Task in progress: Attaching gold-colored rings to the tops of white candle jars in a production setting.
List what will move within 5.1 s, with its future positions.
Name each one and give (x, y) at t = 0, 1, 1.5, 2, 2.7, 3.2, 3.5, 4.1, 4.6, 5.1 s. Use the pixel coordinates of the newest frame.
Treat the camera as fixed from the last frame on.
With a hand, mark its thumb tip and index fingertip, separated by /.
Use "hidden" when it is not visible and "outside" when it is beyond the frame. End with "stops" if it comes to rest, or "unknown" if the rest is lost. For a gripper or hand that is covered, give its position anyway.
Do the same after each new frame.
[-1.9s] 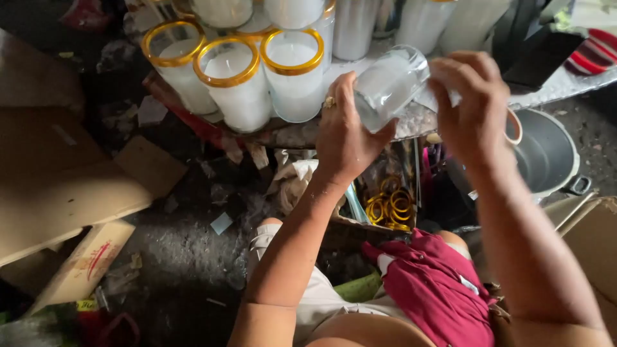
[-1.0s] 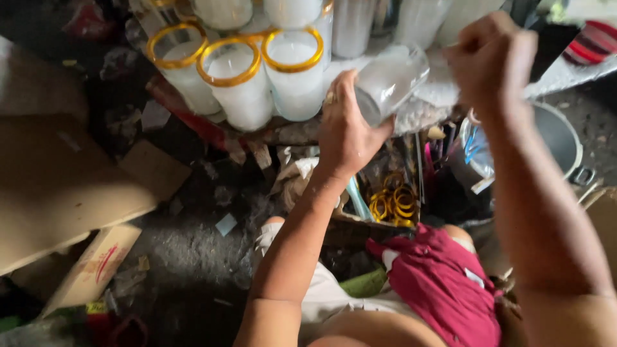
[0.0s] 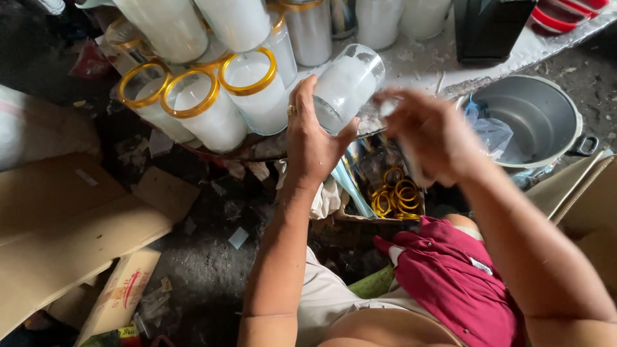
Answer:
white candle in glass jar: (348, 87) (353, 87) (351, 90) (351, 93) (352, 89) (347, 91) (349, 91) (346, 90) (343, 89) (357, 97)
scissors with pale pink handles: (403, 137) (410, 123) (407, 121) (410, 119) (420, 107) (401, 110) (404, 123) (373, 136) (372, 142) (365, 141)
left hand: (356, 117)/(314, 77) (355, 122)/(327, 82) (361, 119)/(314, 75) (360, 123)/(318, 84) (356, 120)/(321, 85) (357, 120)/(316, 78) (354, 125)/(315, 80) (357, 121)/(313, 82) (356, 121)/(311, 82) (363, 133)/(322, 88)
right hand: (397, 128)/(379, 99) (397, 107)/(389, 87) (401, 106)/(391, 85) (400, 103)/(390, 76) (420, 89)/(412, 68) (400, 109)/(394, 89) (391, 119)/(380, 97) (375, 131)/(366, 119) (378, 136)/(373, 138) (362, 150)/(355, 127)

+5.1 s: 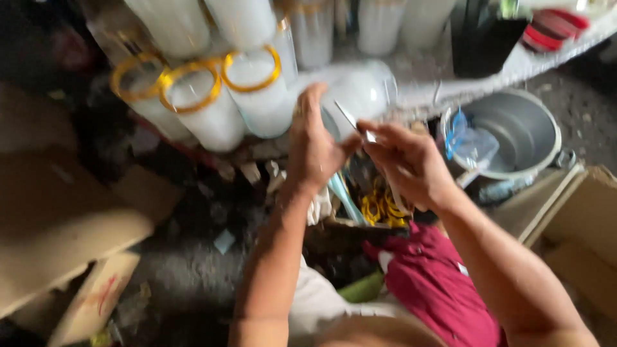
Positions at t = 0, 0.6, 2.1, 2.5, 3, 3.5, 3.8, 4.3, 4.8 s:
white candle in glass jar: (360, 97) (357, 96) (357, 92) (348, 93) (360, 108) (354, 87) (354, 85) (354, 65) (354, 76)
scissors with pale pink handles: (372, 141) (379, 136) (380, 123) (407, 89) (465, 96) (465, 96) (449, 91) (438, 87) (472, 57)
left hand: (363, 134)/(326, 87) (371, 130)/(328, 85) (360, 129)/(332, 88) (360, 133)/(308, 93) (386, 143)/(333, 81) (372, 123)/(330, 67) (372, 124)/(326, 67) (390, 100)/(319, 48) (349, 28)/outside
right hand: (363, 151)/(357, 127) (373, 147)/(367, 125) (379, 126)/(374, 101) (399, 79)/(393, 71) (358, 147)/(381, 61) (352, 100)/(352, 63) (355, 58)/(349, 36) (451, 95)/(450, 91) (486, 86)/(480, 64)

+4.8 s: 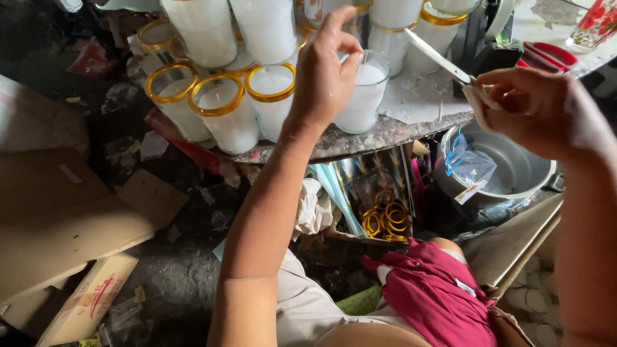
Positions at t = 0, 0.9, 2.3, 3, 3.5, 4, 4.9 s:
white candle in glass jar: (362, 93) (362, 93) (409, 165) (409, 176) (415, 176) (408, 176) (375, 107)
scissors with pale pink handles: (467, 82) (428, 79) (428, 106) stops
left hand: (359, 52)/(351, 12) (359, 38)/(352, 11) (404, 186)/(396, 135) (411, 195)/(403, 146) (419, 201)/(410, 146) (416, 205)/(410, 145) (387, 135)/(360, 83)
right hand: (480, 109)/(474, 89) (452, 92)/(446, 85) (466, 159)/(481, 141) (426, 155)/(429, 138) (428, 152)/(429, 138) (432, 149)/(419, 140) (379, 76)/(368, 63)

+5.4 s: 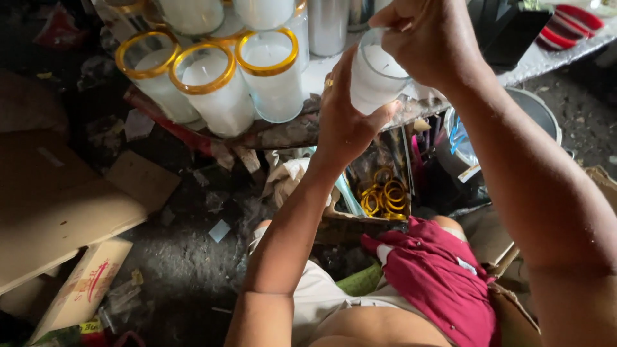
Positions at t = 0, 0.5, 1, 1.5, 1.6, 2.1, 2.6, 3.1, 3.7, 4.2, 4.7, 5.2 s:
white candle in glass jar: (379, 73) (373, 73) (393, 63) (394, 110) (392, 111) (400, 116) (397, 125) (423, 155) (371, 69) (350, 66) hidden hidden
left hand: (392, 107)/(359, 46) (390, 103)/(343, 52) (386, 97)/(370, 35) (394, 131)/(372, 78) (393, 132)/(370, 82) (403, 140)/(381, 86) (395, 147)/(372, 94) (417, 178)/(403, 124) (396, 105)/(341, 48) (370, 86)/(345, 53) (340, 151)/(324, 136) (335, 145)/(319, 138)
right hand: (395, 32)/(374, 23) (439, 35)/(433, 24) (449, 129)/(448, 124) (388, 165)/(397, 91) (394, 170)/(398, 108) (397, 175)/(396, 124) (464, 184)/(459, 119) (473, 206)/(464, 143) (458, 173)/(472, 166) (399, 202)/(411, 206) (385, 189)/(379, 189) (378, 184)/(379, 183)

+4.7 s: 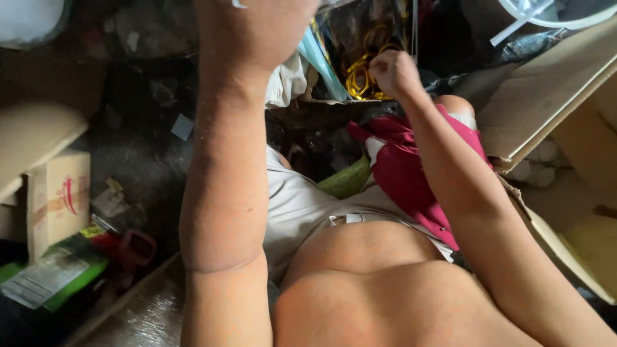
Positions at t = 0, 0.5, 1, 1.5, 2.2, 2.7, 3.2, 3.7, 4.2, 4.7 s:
left hand: (300, 40)/(263, 10) (287, 29)/(254, 14) outside unknown
right hand: (377, 68)/(369, 68) (366, 57)/(368, 55) (449, 35)/(454, 11) unknown

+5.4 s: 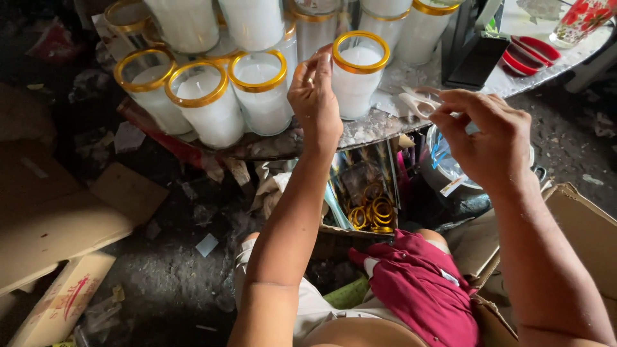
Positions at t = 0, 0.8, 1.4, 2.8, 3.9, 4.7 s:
gold ring: (361, 52) (368, 65) (362, 72) (365, 69) (355, 53) (355, 53)
strip of clear tape: (431, 104) (423, 88) hidden hidden hidden hidden
left hand: (324, 57)/(329, 58) (390, 94)/(352, 39) (392, 98)/(340, 44) (384, 104)/(349, 41) (490, 65)/(494, 66) (490, 57)/(490, 64)
right hand: (434, 111)/(441, 103) (442, 73)/(440, 89) (375, 94)/(375, 84) (403, 68)/(389, 44) (534, 39)/(586, 20) (471, 180)/(490, 172)

